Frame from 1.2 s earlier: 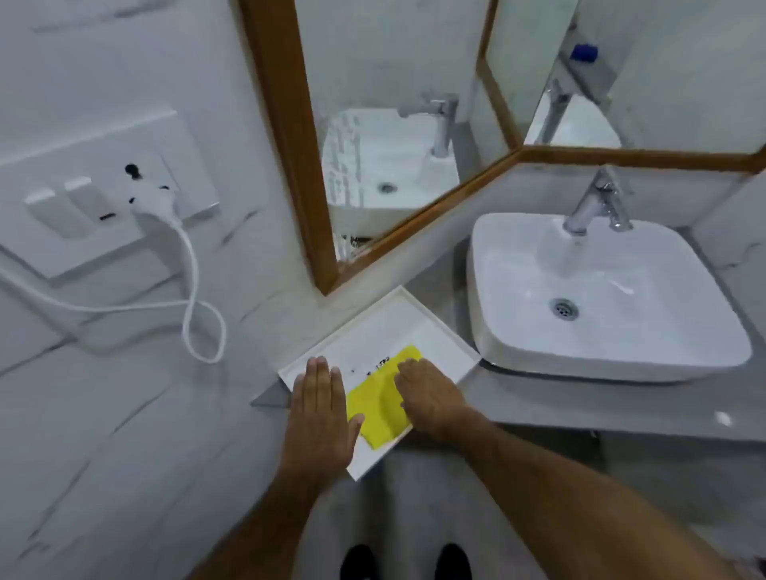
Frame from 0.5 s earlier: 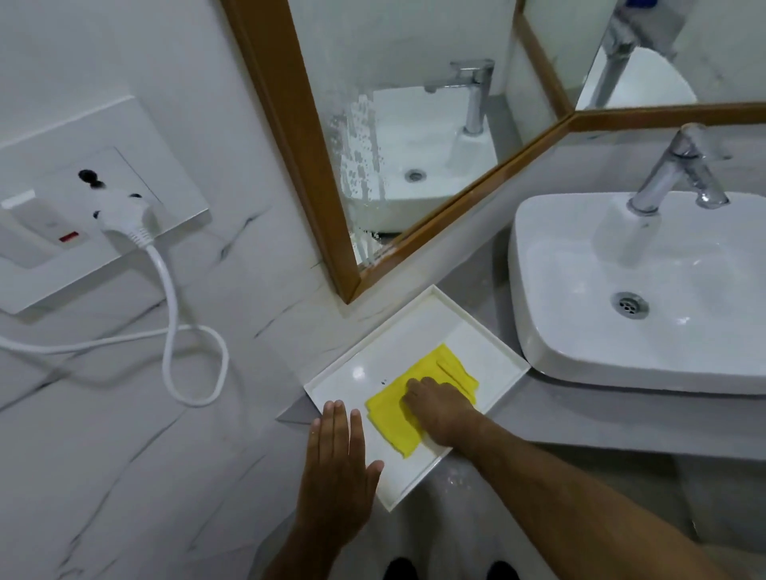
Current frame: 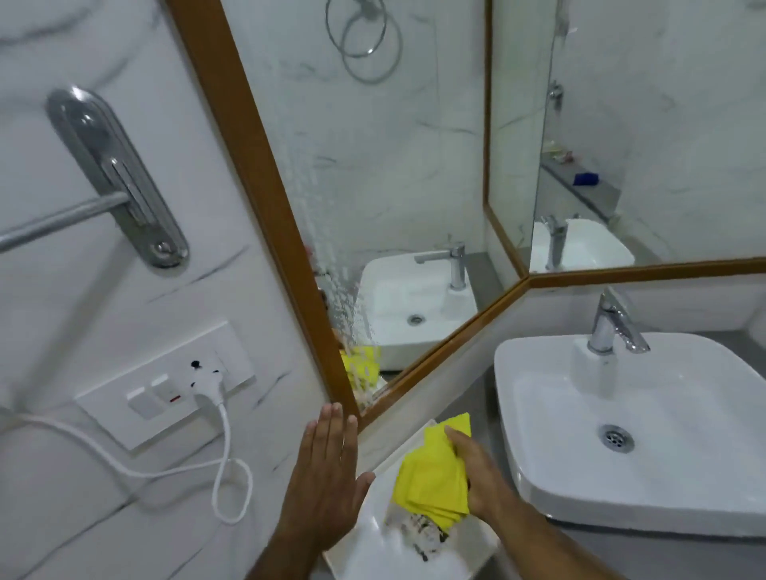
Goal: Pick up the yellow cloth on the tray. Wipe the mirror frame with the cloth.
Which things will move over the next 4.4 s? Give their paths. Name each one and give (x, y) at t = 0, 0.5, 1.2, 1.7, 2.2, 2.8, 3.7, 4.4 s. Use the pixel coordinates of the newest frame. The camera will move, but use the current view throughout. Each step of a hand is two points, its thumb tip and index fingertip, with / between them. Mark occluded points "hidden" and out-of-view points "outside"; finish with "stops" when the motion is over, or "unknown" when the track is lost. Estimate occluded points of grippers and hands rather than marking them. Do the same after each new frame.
yellow cloth: (434, 476) (443, 90) outside outside outside (341, 154) (383, 367) (425, 483)
left hand: (369, 477)/(347, 426) outside outside outside (208, 26)/outside (280, 254)/(231, 91) (341, 391)/(304, 291) (378, 570)/(341, 476)
right hand: (439, 441)/(428, 452) (457, 51)/(451, 56) outside outside (234, 21)/outside (295, 197)/(281, 141) (360, 395)/(351, 365) (417, 446)/(405, 433)

